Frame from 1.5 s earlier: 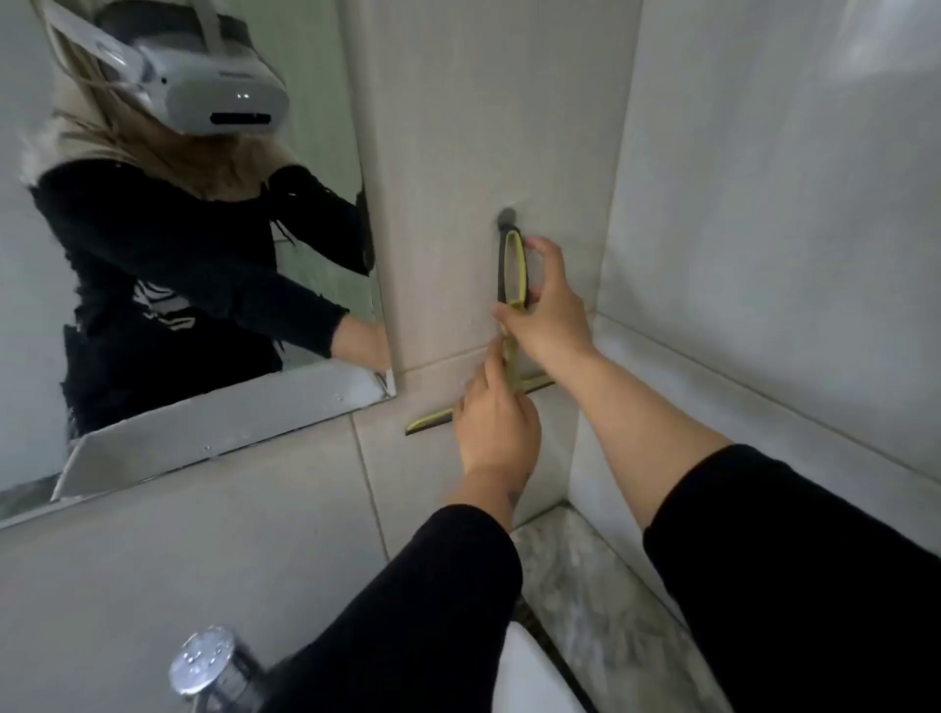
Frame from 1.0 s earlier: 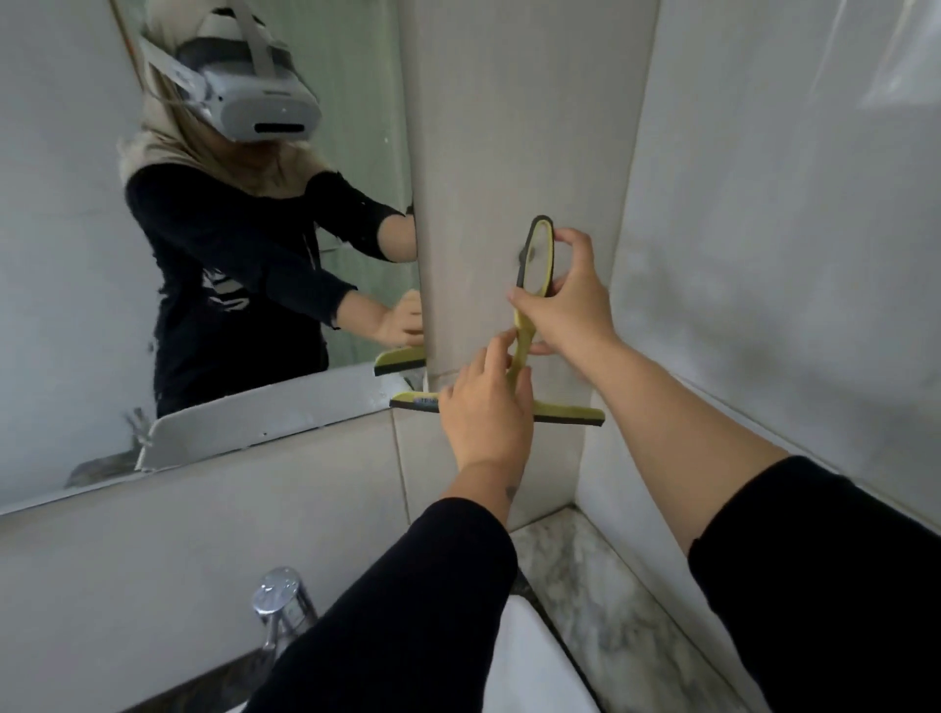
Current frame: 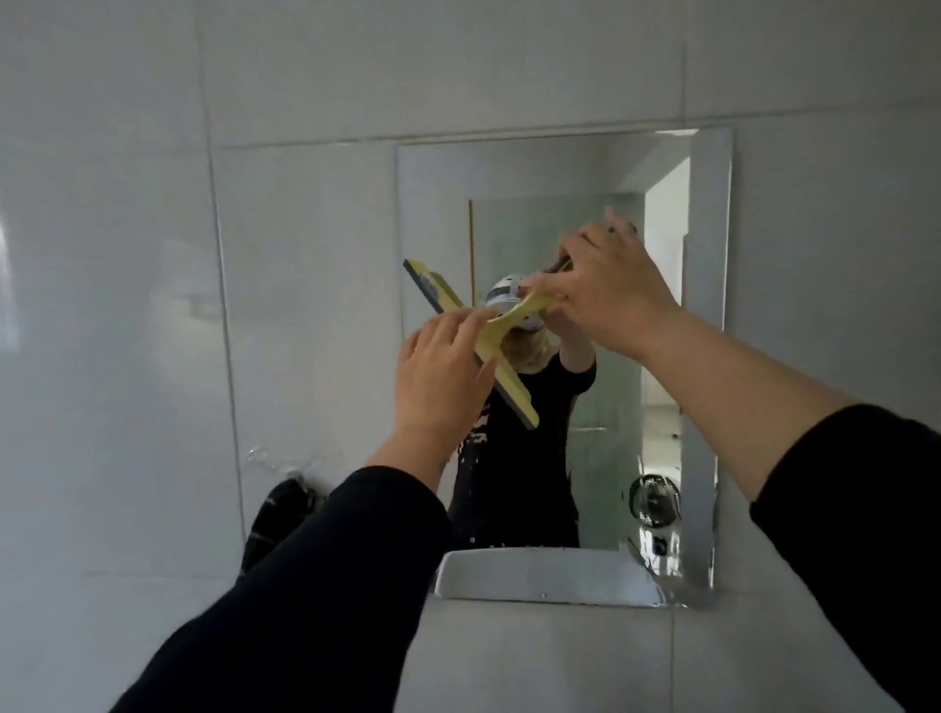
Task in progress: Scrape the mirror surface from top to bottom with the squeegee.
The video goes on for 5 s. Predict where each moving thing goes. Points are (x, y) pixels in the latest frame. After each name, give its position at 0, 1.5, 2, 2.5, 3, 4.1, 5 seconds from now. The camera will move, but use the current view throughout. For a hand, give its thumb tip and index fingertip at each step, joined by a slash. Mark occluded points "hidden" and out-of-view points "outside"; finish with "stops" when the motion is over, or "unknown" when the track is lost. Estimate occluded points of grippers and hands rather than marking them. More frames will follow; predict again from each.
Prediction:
yellow squeegee: (500, 326) (505, 157) (599, 158) (682, 167) (694, 213) (499, 262) (688, 302)
left hand: (492, 360)/(487, 314) (485, 345)/(433, 287) (486, 345)/(433, 286) (490, 355)/(431, 292) (490, 357)/(431, 294) (460, 367)/(415, 312) (504, 395)/(455, 328)
right hand: (550, 299)/(530, 281) (560, 149)/(526, 128) (658, 156)/(623, 133) (729, 189)/(710, 158) (688, 249)/(702, 212) (533, 291)/(510, 251) (699, 341)/(699, 302)

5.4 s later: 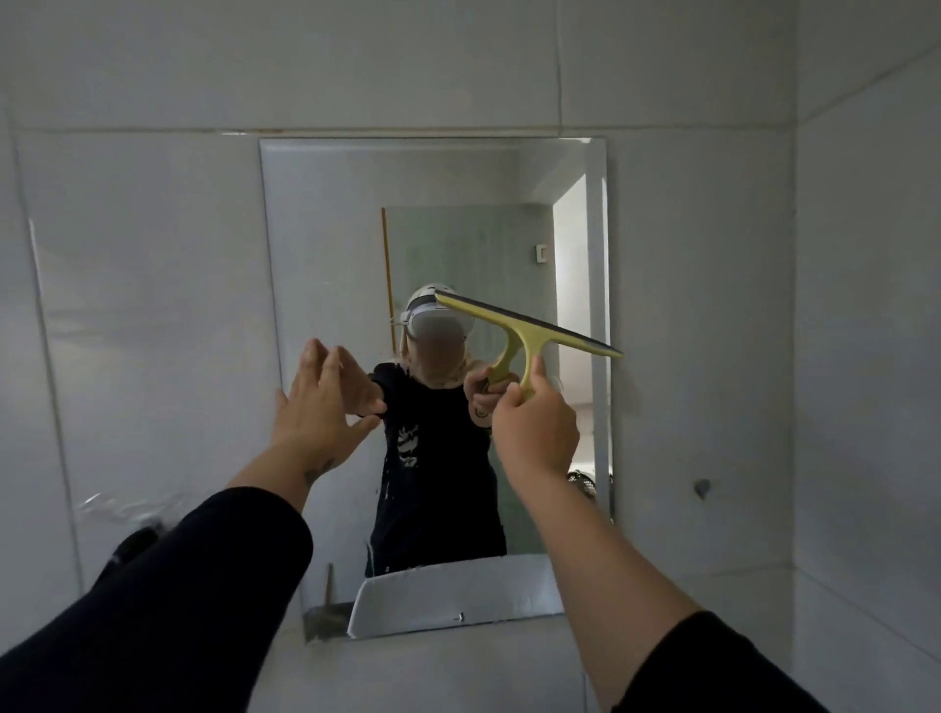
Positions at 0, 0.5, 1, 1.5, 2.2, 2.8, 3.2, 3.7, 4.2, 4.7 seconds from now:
yellow squeegee: (532, 344) (397, 369) (408, 387) (503, 391) (540, 454) (403, 487) (404, 511) (476, 521) (522, 544) (542, 572)
left hand: (377, 413)/(329, 342) (331, 434)/(277, 360) (363, 477)/(322, 405) (392, 494)/(353, 421) (396, 509)/(356, 436) (345, 538)/(301, 466) (367, 576)/(329, 505) (409, 596)/(374, 524) (414, 608)/(379, 528) (417, 616)/(381, 529)
right hand: (521, 380)/(540, 345) (393, 414)/(409, 365) (454, 425)/(420, 382) (543, 434)/(518, 389) (530, 497)/(545, 456) (402, 547)/(413, 489) (443, 559)/(419, 505) (509, 571)/(493, 521) (541, 599)/(536, 547) (559, 631)/(556, 578)

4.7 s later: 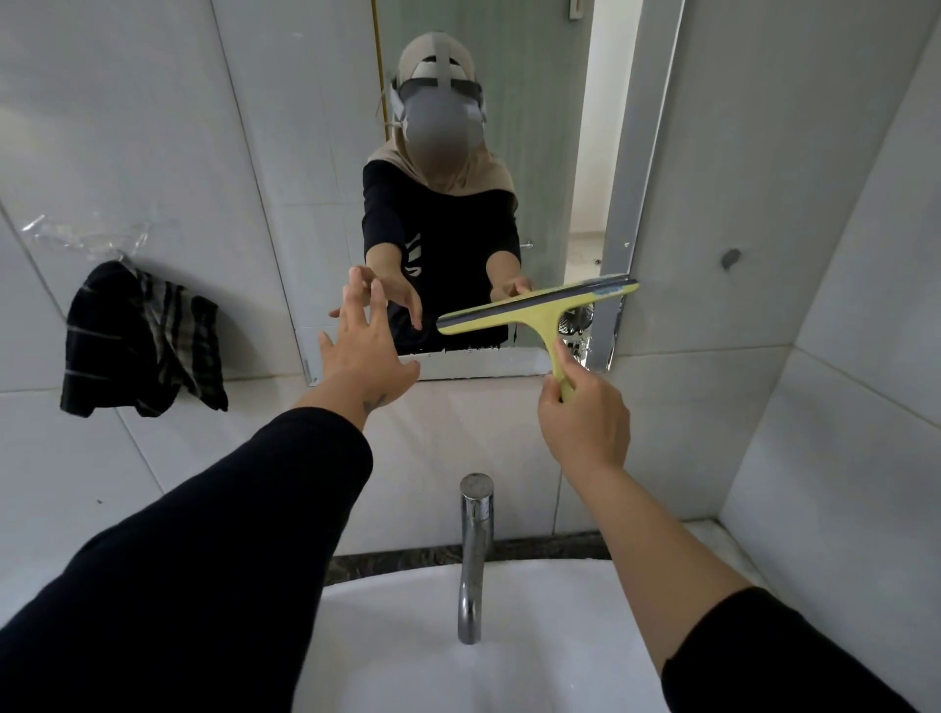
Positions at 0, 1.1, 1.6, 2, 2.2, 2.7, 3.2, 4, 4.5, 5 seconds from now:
yellow squeegee: (545, 323) (304, 283) (418, 288) (531, 312) (547, 329) (472, 371) (389, 387) (535, 388) (630, 439) (682, 392)
left hand: (415, 362)/(374, 280) (310, 351)/(268, 279) (371, 352)/(344, 272) (382, 344)/(350, 278) (383, 343)/(351, 278) (355, 336)/(336, 276) (358, 347)/(338, 288) (480, 396)/(476, 333) (627, 439)/(651, 404) (666, 416)/(705, 365)
right hand: (556, 375)/(558, 330) (367, 292)/(316, 266) (475, 319)/(443, 284) (551, 371)/(549, 324) (550, 387)/(560, 347) (458, 417)/(480, 385) (412, 437)/(405, 385) (569, 428)/(552, 386) (661, 470)/(678, 403) (776, 307)/(799, 307)

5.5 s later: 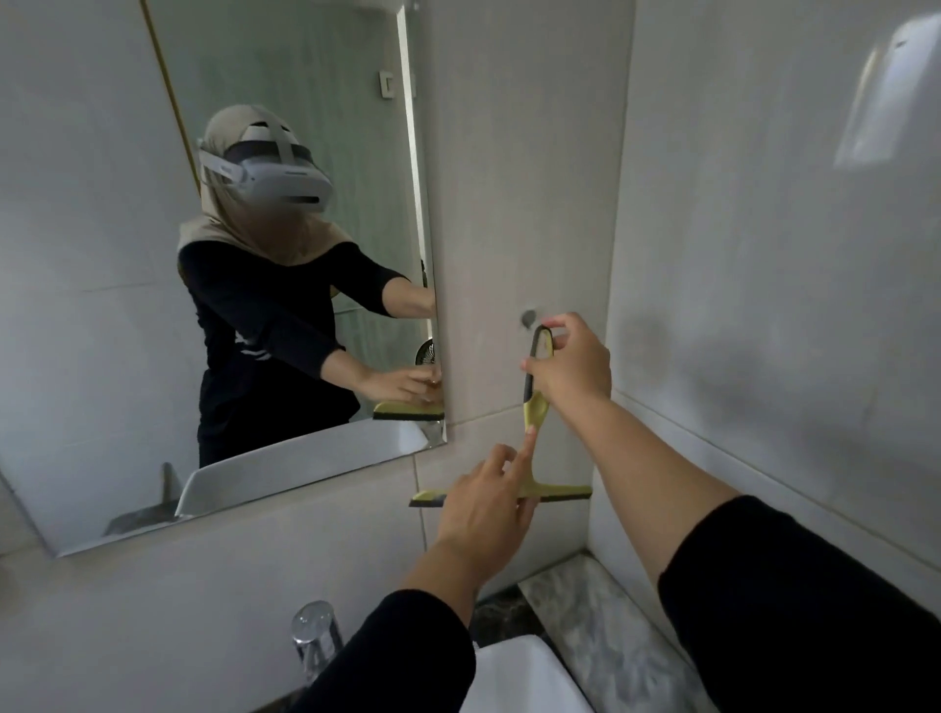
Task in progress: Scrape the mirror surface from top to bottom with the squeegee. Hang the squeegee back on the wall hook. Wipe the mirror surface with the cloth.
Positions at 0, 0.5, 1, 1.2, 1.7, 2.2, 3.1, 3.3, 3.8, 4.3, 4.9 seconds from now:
yellow squeegee: (529, 448) (538, 417) (533, 410) (531, 394) stops
left hand: (536, 479)/(529, 412) (547, 465)/(539, 399) (526, 470)/(515, 405) (468, 468)/(467, 419) (83, 549)/(107, 517) outside outside outside outside outside outside
right hand: (525, 359)/(540, 326) (518, 350)/(530, 317) (522, 380)/(536, 332) (474, 420)/(475, 393) (144, 502)/(156, 484) outside outside outside outside outside outside

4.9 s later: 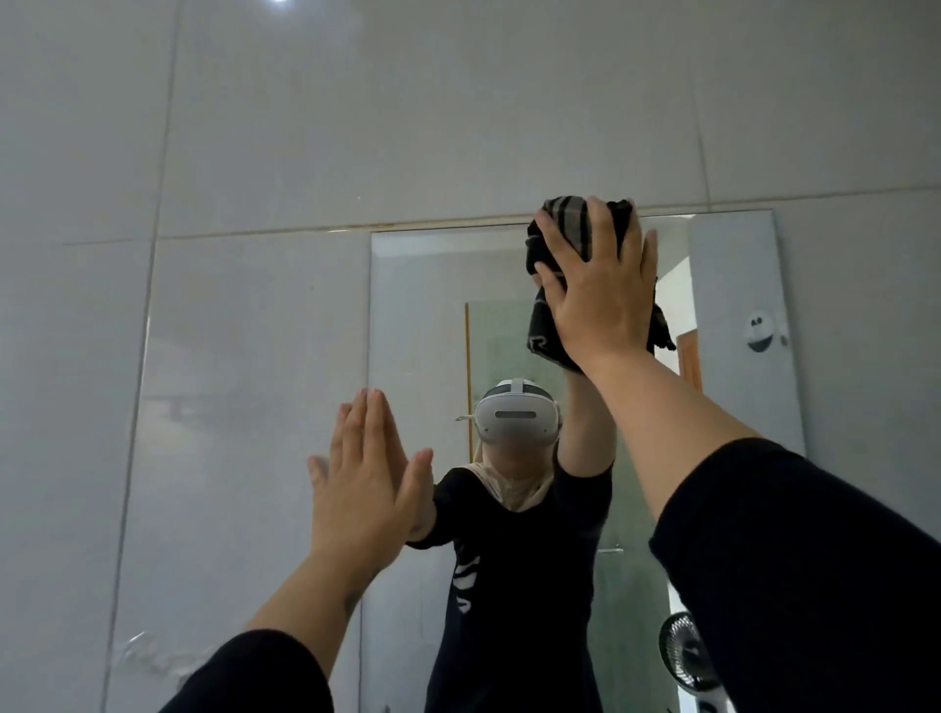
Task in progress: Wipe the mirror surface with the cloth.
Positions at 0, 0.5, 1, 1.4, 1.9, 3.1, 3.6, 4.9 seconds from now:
black striped cloth: (591, 279) (751, 274) (540, 307) (406, 387) (629, 397) (379, 535) (575, 554) (421, 660)
left hand: (423, 443)/(367, 387) (454, 455)/(371, 390) (432, 451)/(371, 387) (377, 506)/(331, 444) (408, 523)/(355, 457) (358, 633)/(319, 564) (402, 663)/(358, 582) outside/(321, 669)
right hand: (546, 259)/(549, 212) (717, 242)/(733, 200) (501, 285)/(509, 240) (363, 383)/(351, 337) (579, 378)/(576, 331) (349, 534)/(331, 480) (531, 537)/(517, 481) (389, 652)/(365, 604)

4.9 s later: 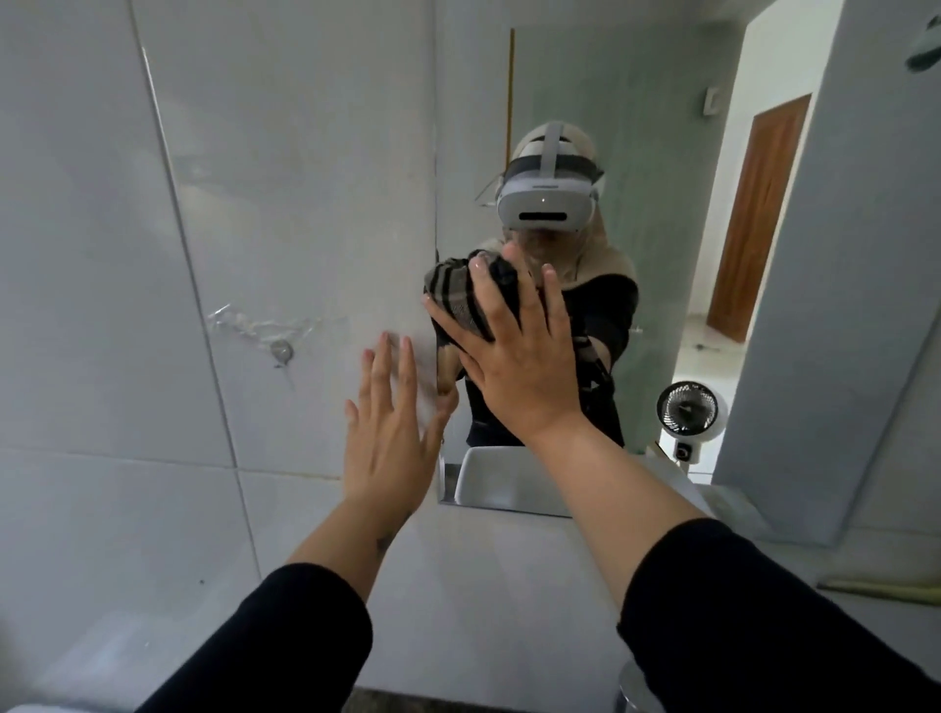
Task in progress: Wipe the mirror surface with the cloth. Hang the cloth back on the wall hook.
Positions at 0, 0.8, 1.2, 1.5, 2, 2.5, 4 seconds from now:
black striped cloth: (500, 323) (782, 387) (815, 460) (659, 420) (494, 476) (710, 511) (299, 483)
left hand: (448, 396)/(398, 336) (484, 440)/(430, 355) (485, 443)/(436, 360) (481, 438)/(435, 359) (440, 521)/(396, 452) (539, 534)/(513, 457) (257, 401)/(268, 383)
right hand: (460, 330)/(437, 284) (726, 377)/(744, 326) (781, 436)/(816, 399) (613, 403)/(629, 358) (465, 493)/(425, 463) (659, 514)/(660, 473) (316, 383)/(304, 371)

